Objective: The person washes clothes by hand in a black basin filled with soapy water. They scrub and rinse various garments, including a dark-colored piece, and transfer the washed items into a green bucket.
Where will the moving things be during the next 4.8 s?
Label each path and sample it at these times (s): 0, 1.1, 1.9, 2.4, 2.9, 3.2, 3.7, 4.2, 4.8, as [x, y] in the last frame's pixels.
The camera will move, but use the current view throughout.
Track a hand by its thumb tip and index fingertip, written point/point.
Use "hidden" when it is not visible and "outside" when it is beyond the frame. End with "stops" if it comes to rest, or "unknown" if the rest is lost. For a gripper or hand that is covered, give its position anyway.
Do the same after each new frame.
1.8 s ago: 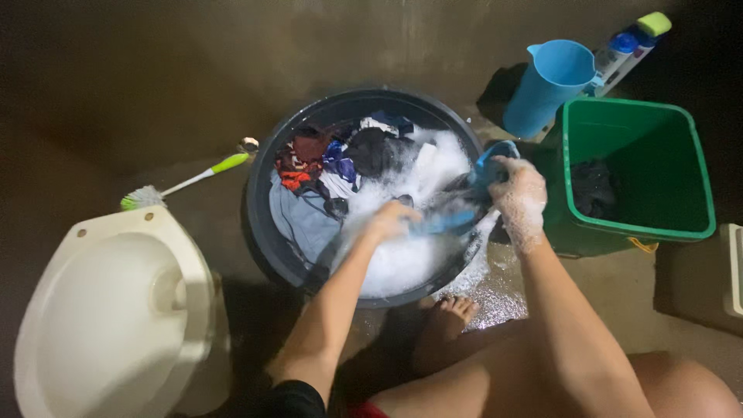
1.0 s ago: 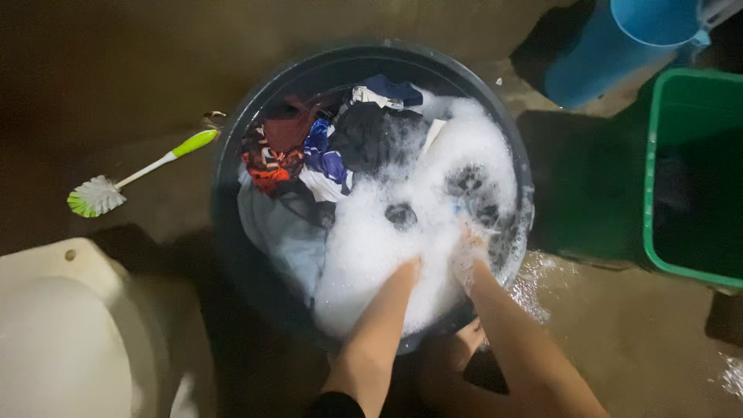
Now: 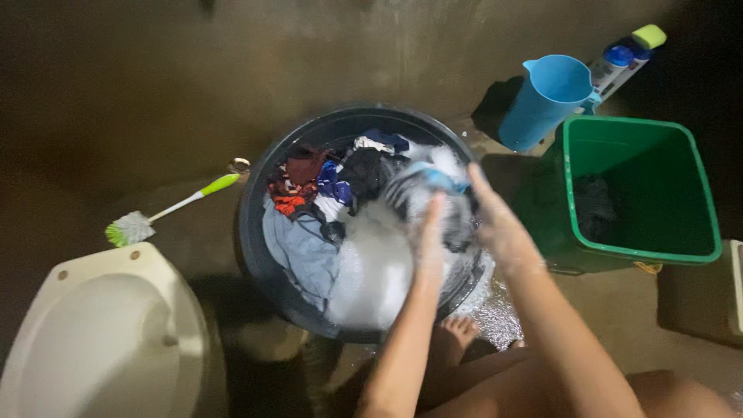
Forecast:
black garment with blue waistband: [434, 200] [428, 213] [428, 212] [436, 229] [448, 220] [459, 230] [433, 222] [412, 213] [429, 233]
left hand: [435, 204]/[435, 198] [451, 200]/[453, 198] [411, 231]/[405, 209] [485, 232]/[473, 197] [451, 235]/[412, 184] [445, 224]/[434, 197] [409, 185]/[408, 167] [431, 205]/[441, 200] [420, 209]/[420, 207]
right hand: [463, 173]/[451, 178] [439, 167]/[424, 176] [447, 173]/[443, 178] [461, 196]/[446, 200] [461, 181]/[452, 191] [464, 197]/[468, 192] [467, 202]/[457, 208] [440, 177]/[424, 169] [469, 196]/[481, 201]

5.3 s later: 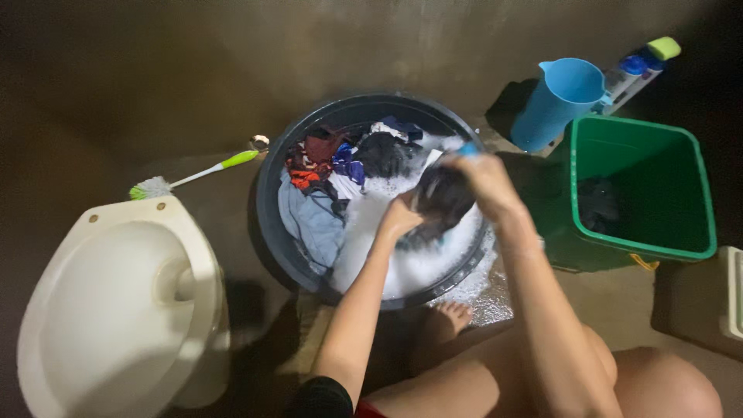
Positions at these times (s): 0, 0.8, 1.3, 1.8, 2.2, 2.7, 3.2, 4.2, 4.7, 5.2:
black garment with blue waistband: [441, 200] [472, 190] [469, 172] [454, 181] [444, 183] [466, 176] [459, 208] [446, 212] [452, 231] [461, 239]
left hand: [436, 215]/[427, 188] [478, 186]/[469, 162] [478, 192]/[464, 136] [459, 193]/[443, 164] [466, 170]/[448, 145] [419, 192]/[444, 185] [509, 201]/[499, 182] [404, 209]/[408, 197] [430, 262]/[428, 233] [427, 256]/[424, 242]
right hand: [455, 165]/[452, 173] [476, 165]/[470, 165] [474, 161]/[468, 158] [474, 171]/[462, 178] [467, 193]/[461, 187] [483, 170]/[480, 157] [486, 184]/[464, 186] [487, 207]/[487, 200] [450, 246]/[451, 244] [438, 254]/[439, 243]

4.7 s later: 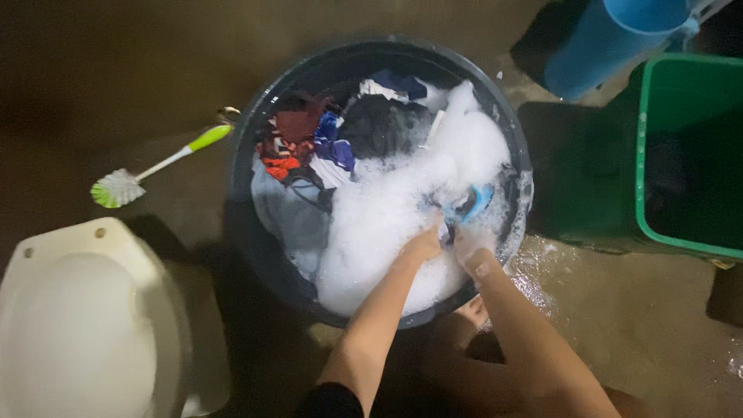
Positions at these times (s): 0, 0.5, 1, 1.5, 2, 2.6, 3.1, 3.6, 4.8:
black garment with blue waistband: [462, 211] [473, 223] [493, 207] [450, 223] [467, 249] [519, 242] [566, 170] [710, 212] [710, 212]
left hand: [435, 250]/[434, 215] [432, 244]/[428, 227] [498, 152]/[504, 155] [367, 186]/[402, 185] [382, 192]/[414, 168] [515, 310]/[519, 285] [510, 136]/[516, 134] [585, 142]/[589, 128] [437, 159]/[430, 149]
right hand: [459, 233]/[460, 229] [445, 245]/[446, 230] [444, 213]/[459, 169] [460, 185]/[499, 133] [500, 175]/[494, 160] [495, 180]/[498, 177] [601, 158]/[578, 157] outside [443, 177]/[432, 173]

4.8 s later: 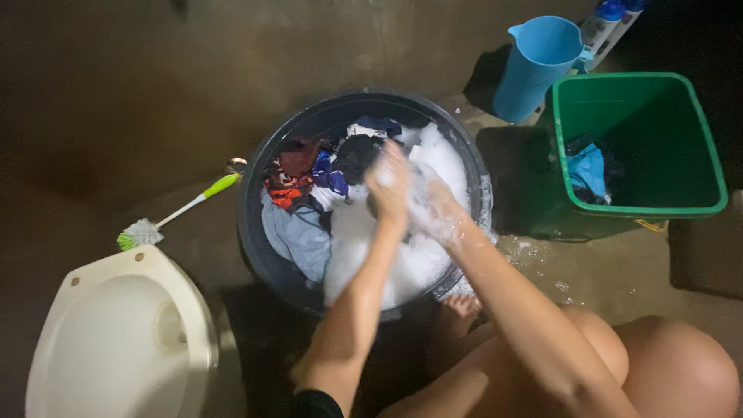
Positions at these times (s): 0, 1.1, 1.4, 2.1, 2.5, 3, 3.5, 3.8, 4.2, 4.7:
dark gray garment: [404, 195] [467, 164] [427, 195] [440, 187] [446, 180] [450, 187] [449, 181] [451, 176] [419, 195] [418, 210]
left hand: [405, 161]/[400, 156] [407, 152]/[403, 164] [391, 218]/[387, 197] [436, 191]/[434, 183] [440, 178]/[445, 171] [421, 205]/[429, 196] [413, 187]/[419, 180] [415, 182]/[418, 152] [439, 191]/[436, 177] [414, 232]/[410, 227]
right hand: [414, 177]/[406, 176] [539, 111]/[513, 104] [443, 204]/[455, 183] [435, 163]/[433, 148] [456, 142]/[453, 132] [478, 126]/[470, 118] [482, 127]/[487, 112] [509, 127]/[495, 117] [408, 176]/[414, 177] [405, 189]/[412, 200]

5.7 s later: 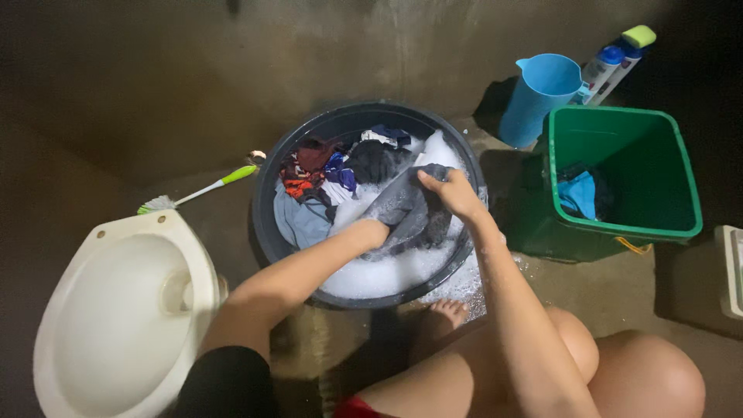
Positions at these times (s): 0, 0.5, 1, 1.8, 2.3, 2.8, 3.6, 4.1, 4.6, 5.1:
dark gray garment: [411, 211] [413, 216] [408, 211] [435, 213] [437, 211] [441, 208] [445, 201] [440, 211] [438, 210] [414, 220]
small white scrap: hidden hidden hidden [406, 187] [403, 205] [400, 220] [439, 220] [428, 200] [413, 202] [385, 221]
left hand: [380, 239]/[381, 239] [387, 248]/[387, 243] [389, 246]/[390, 244] [400, 183]/[408, 171] [397, 196]/[403, 189] [388, 216]/[396, 206] [419, 228]/[419, 217] [417, 197]/[424, 184] [402, 196]/[403, 192] [378, 219]/[380, 213]
right hand: [420, 177]/[422, 185] [425, 173]/[425, 185] [413, 180]/[418, 190] [454, 163]/[457, 176] [455, 163]/[456, 177] [455, 162]/[458, 177] [458, 161]/[458, 173] [456, 162]/[463, 175] [456, 163]/[463, 177] [408, 200]/[417, 196]

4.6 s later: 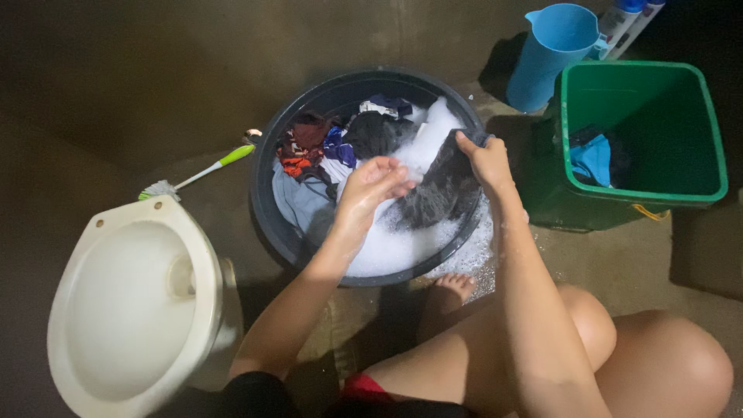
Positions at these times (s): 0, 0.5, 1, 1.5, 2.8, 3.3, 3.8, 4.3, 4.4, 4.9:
dark gray garment: [441, 186] [416, 198] [399, 202] [396, 188] [377, 172] [393, 152] [450, 177] [444, 161] [433, 164] [418, 179]
small white scrap: [412, 178] [386, 200] [275, 129] hidden [254, 123] hidden hidden hidden hidden hidden
left hand: [400, 172]/[401, 168] [379, 198]/[381, 192] [263, 131]/[272, 133] [379, 172]/[379, 157] [256, 138]/[252, 137] [398, 175]/[389, 150] [487, 175]/[474, 154] [412, 177]/[401, 163] [397, 196]/[385, 188] [424, 166]/[435, 166]
right hand: [458, 135]/[467, 150] [409, 176]/[418, 172] [388, 192]/[402, 188] [386, 155]/[387, 159] [367, 152]/[381, 169] [397, 110]/[392, 114] [465, 161]/[452, 166] [482, 123]/[466, 125] [451, 155]/[444, 154] [435, 197]/[434, 190]

